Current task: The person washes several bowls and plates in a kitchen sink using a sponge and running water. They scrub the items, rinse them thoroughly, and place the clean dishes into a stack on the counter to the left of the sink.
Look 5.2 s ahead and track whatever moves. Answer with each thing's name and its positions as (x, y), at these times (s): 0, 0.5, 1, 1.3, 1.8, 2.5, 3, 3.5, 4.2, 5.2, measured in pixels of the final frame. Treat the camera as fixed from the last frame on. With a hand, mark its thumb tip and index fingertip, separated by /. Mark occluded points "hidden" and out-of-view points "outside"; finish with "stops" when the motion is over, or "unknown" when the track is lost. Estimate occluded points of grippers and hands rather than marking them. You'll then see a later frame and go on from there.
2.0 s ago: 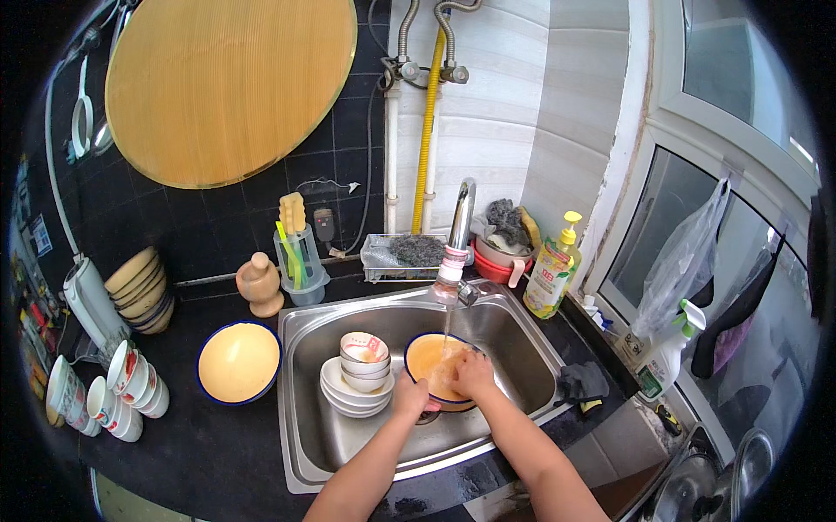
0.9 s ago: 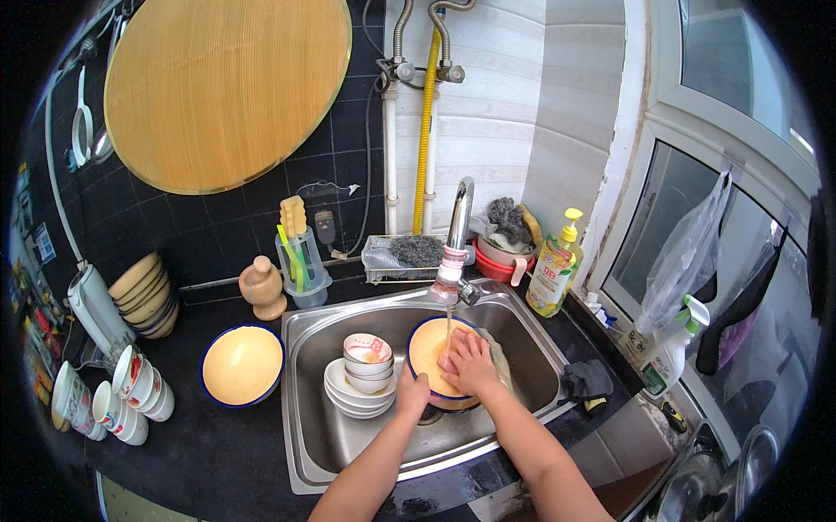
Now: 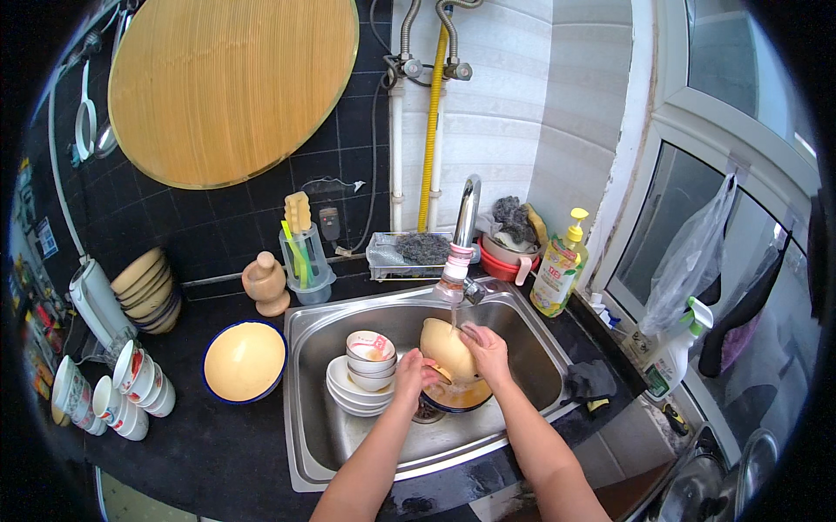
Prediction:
cream bowl with blue rim: (447, 351) (453, 348) (458, 351) (441, 349) (445, 358) (431, 339) (412, 327) (428, 345) (454, 351) (454, 354)
pink sponge: (466, 335) (500, 323) (493, 326) (489, 329) (436, 334) (473, 337) (434, 341) (473, 375) hidden hidden
left hand: (417, 353)/(421, 352) (411, 351)/(419, 356) (411, 349)/(421, 343) (397, 348)/(408, 347) (414, 352)/(425, 358) (393, 348)/(405, 336) (404, 348)/(414, 339) (396, 348)/(405, 340) (413, 351)/(415, 346) (452, 381)/(425, 334)
right hand: (462, 337)/(463, 328) (503, 320)/(504, 313) (507, 324)/(492, 324) (487, 327)/(489, 328) (439, 356)/(436, 342) (480, 326)/(472, 319) (437, 360)/(437, 346) (472, 357)/(473, 356) (496, 334)/(483, 332) (482, 326)/(477, 323)

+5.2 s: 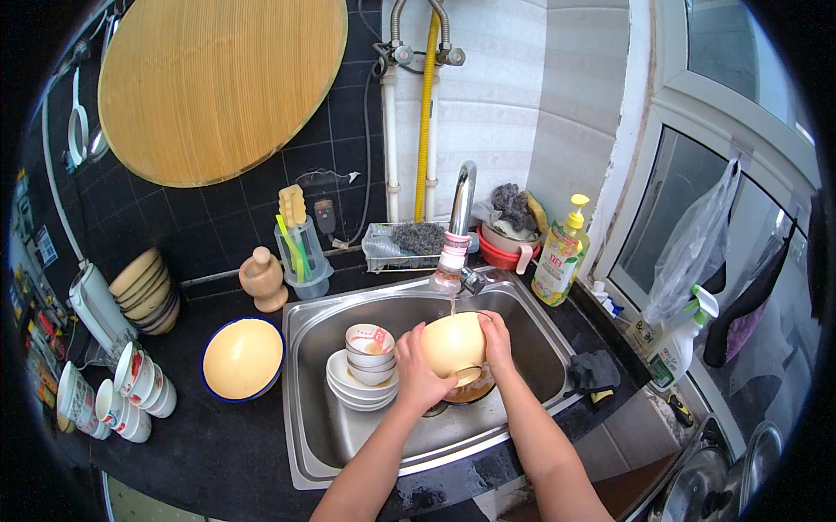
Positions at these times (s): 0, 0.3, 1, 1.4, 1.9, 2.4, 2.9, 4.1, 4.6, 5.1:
cream bowl with blue rim: (453, 346) (450, 351) (438, 331) (427, 321) (428, 321) (442, 329) (458, 339) (439, 340) (432, 334) (443, 333)
left hand: (451, 373)/(423, 326) (452, 377)/(431, 329) (435, 355)/(391, 321) (405, 342)/(383, 331) (402, 334)/(403, 335) (407, 338)/(422, 347) (426, 353)/(423, 351) (409, 356)/(421, 358) (413, 359)/(407, 344) (416, 363)/(408, 339)
right hand: (481, 317)/(476, 314) (444, 335)/(459, 315) (487, 305)/(474, 308) (479, 313)/(464, 308) (475, 316)/(461, 310) (488, 314)/(474, 311) (504, 334)/(492, 329) (469, 326)/(466, 338) (429, 376)/(429, 375) (427, 379)/(423, 353)

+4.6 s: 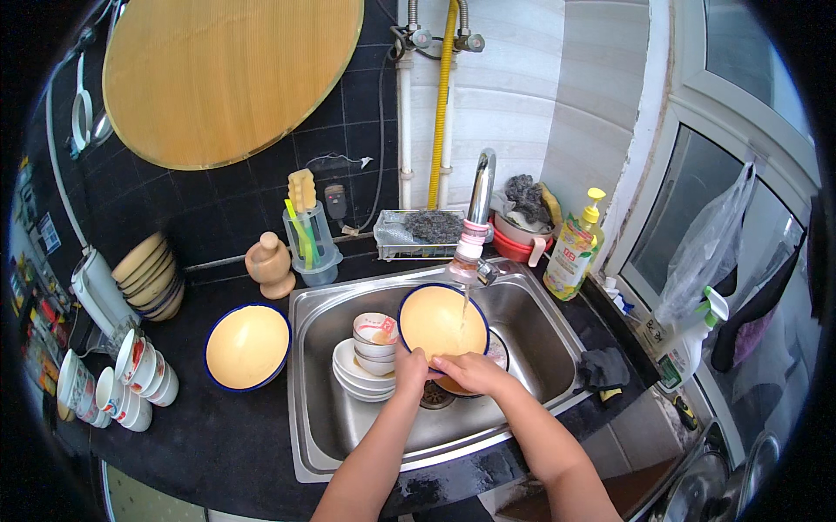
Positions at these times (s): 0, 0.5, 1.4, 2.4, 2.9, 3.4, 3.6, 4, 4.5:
cream bowl with blue rim: (443, 324) (454, 323) (452, 344) (387, 340) (345, 318) (434, 315) (453, 334) (436, 339) (420, 342)
left hand: (422, 349)/(417, 334) (426, 353)/(418, 329) (427, 351)/(435, 356) (369, 349)/(355, 296) (301, 338)/(284, 293) (411, 328)/(398, 294) (429, 338)/(422, 306) (413, 354)/(404, 348) (396, 373)/(395, 355)
right hand: (439, 367)/(438, 366) (436, 370)/(433, 343) (503, 317)/(493, 331) (466, 393)/(464, 379) (468, 393)/(470, 381) (456, 350)/(458, 342) (463, 351)/(474, 335) (479, 348)/(475, 346) (469, 348)/(464, 348)

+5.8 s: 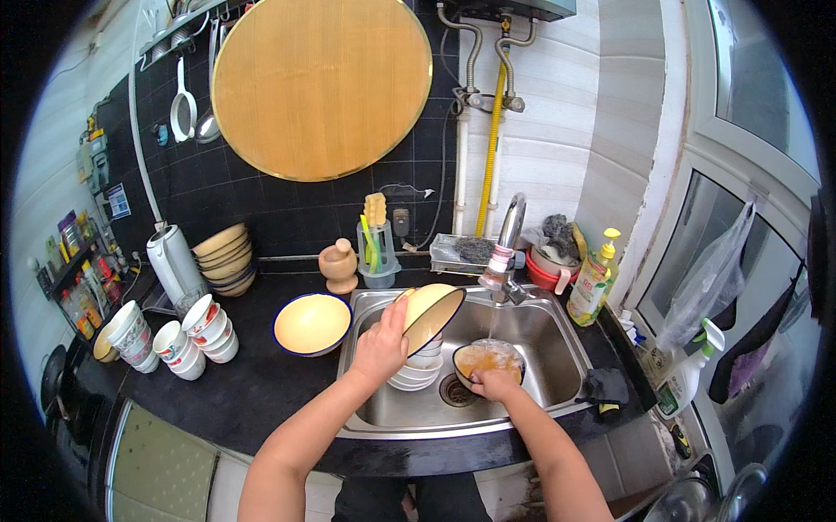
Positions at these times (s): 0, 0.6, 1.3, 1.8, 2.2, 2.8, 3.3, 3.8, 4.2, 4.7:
cream bowl with blue rim: (428, 317) (324, 297) (312, 320) stops
cream bowl with dark rim: (489, 365) (492, 355) (497, 345) (489, 346) (480, 351) (481, 348) (481, 355) (485, 349) (479, 348) (478, 342)
left hand: (402, 335)/(402, 298) (289, 306)/(285, 301) (276, 329)/(267, 326) (326, 318)/(325, 315) (434, 342)/(447, 356) (453, 342)/(460, 349) (454, 345)/(463, 347) (449, 344)/(461, 347) (449, 341)/(459, 347) (440, 339)/(451, 340)
right hand: (474, 387)/(476, 379) (514, 339)/(512, 340) (540, 341)/(530, 338) (534, 340)/(523, 336) (526, 338)/(514, 335) (513, 338)/(511, 332) (483, 326)/(487, 312) (463, 343)/(464, 331) (498, 323)/(498, 318) (516, 323)/(515, 325)

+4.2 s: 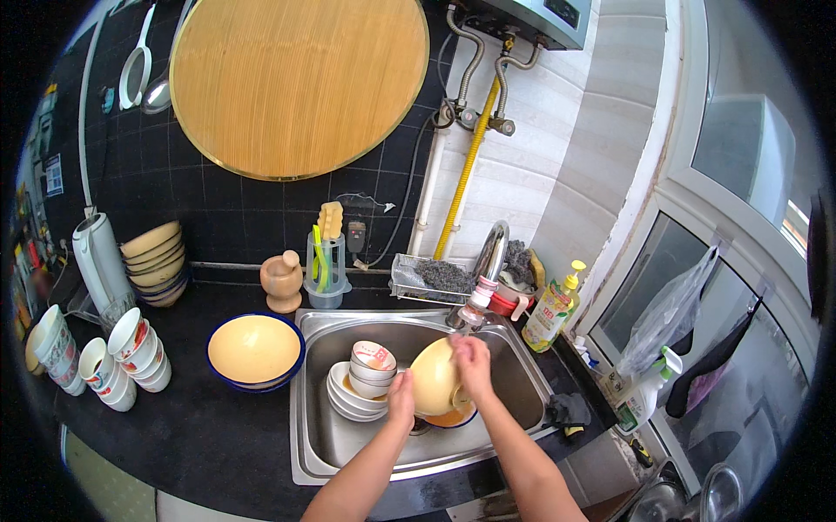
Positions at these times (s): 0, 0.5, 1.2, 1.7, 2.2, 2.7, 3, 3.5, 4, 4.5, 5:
cream bowl with dark rim: (440, 377) (437, 370) (466, 375) (441, 369) (424, 359) (440, 367) (443, 371) (447, 362) (464, 349) (421, 355) (420, 368)
left hand: (407, 370)/(418, 375) (398, 368)/(408, 368) (425, 376)/(435, 369) (393, 379)/(403, 372) (386, 381)/(397, 372) (408, 380)/(420, 376) (411, 383)/(423, 381) (423, 375)/(430, 377) (443, 348)/(451, 350) (397, 366)/(405, 353) (394, 395)/(399, 384)
right hand: (460, 351)/(459, 346) (475, 350)/(472, 351) (501, 379)/(488, 369) (489, 369)/(478, 364) (473, 366)/(462, 354) (482, 371)/(471, 364) (485, 374)/(472, 368) (490, 369)/(481, 363) (496, 371)/(490, 365) (462, 367)/(451, 368) (463, 371)/(452, 363)

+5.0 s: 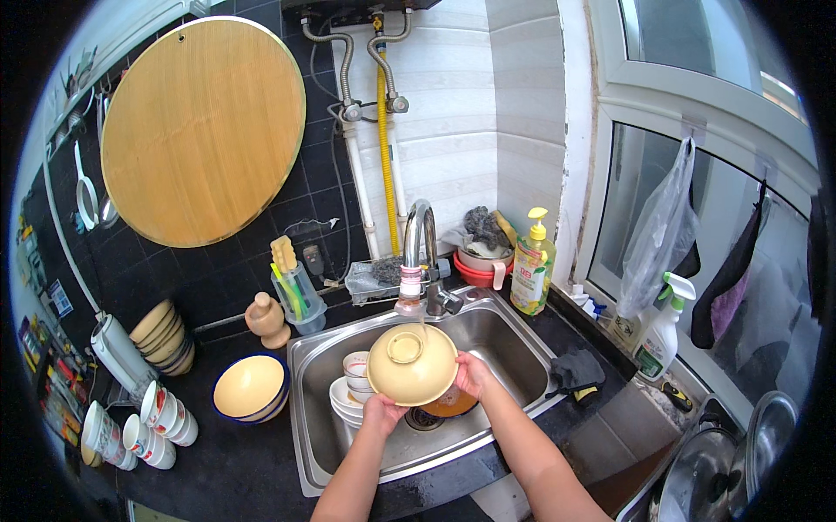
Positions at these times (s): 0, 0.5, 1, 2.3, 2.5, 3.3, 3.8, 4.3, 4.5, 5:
cream bowl with dark rim: (411, 364) (427, 368) (413, 377) (413, 362) (420, 363) (420, 369) (424, 372) (437, 375) (431, 373) (424, 374)
left hand: (391, 397)/(397, 385) (411, 404)/(414, 400) (379, 373)/(411, 389) (408, 398)/(400, 378) (412, 399)/(398, 375) (405, 383)/(398, 372) (405, 390)/(394, 374) (414, 386)/(402, 373) (401, 395)/(394, 376) (399, 386)/(404, 386)
right hand: (456, 356)/(443, 351) (467, 344)/(458, 345) (428, 378)/(431, 379) (419, 404)/(421, 373) (438, 386)/(459, 343) (444, 389)/(449, 373) (442, 393)/(449, 386) (469, 373)/(468, 371) (466, 370)/(466, 364) (464, 353)/(463, 362)

